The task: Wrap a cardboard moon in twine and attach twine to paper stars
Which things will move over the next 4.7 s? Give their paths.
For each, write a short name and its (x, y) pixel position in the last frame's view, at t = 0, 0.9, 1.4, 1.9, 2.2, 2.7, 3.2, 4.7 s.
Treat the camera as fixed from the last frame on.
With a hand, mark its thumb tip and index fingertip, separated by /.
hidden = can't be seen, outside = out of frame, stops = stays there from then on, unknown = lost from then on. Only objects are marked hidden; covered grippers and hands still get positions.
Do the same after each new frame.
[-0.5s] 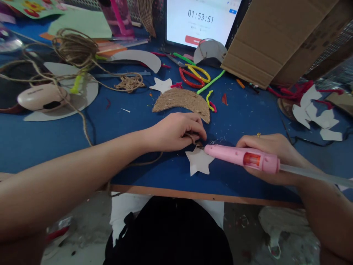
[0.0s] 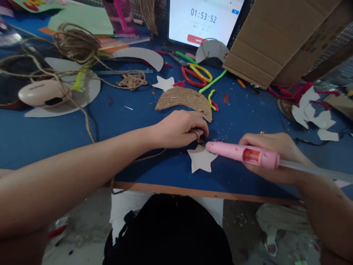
left hand: (197, 131)/(206, 137) (195, 131)/(205, 137) (194, 131)/(205, 137) (194, 131)/(205, 137) (194, 131)/(205, 137) (193, 131)/(205, 138) (193, 132)/(205, 138) (188, 155)/(211, 140)
right hand: (242, 157)/(243, 156) (241, 157)/(248, 157) (243, 157)/(250, 160) (241, 159)/(248, 159) (242, 160)/(248, 161) stops

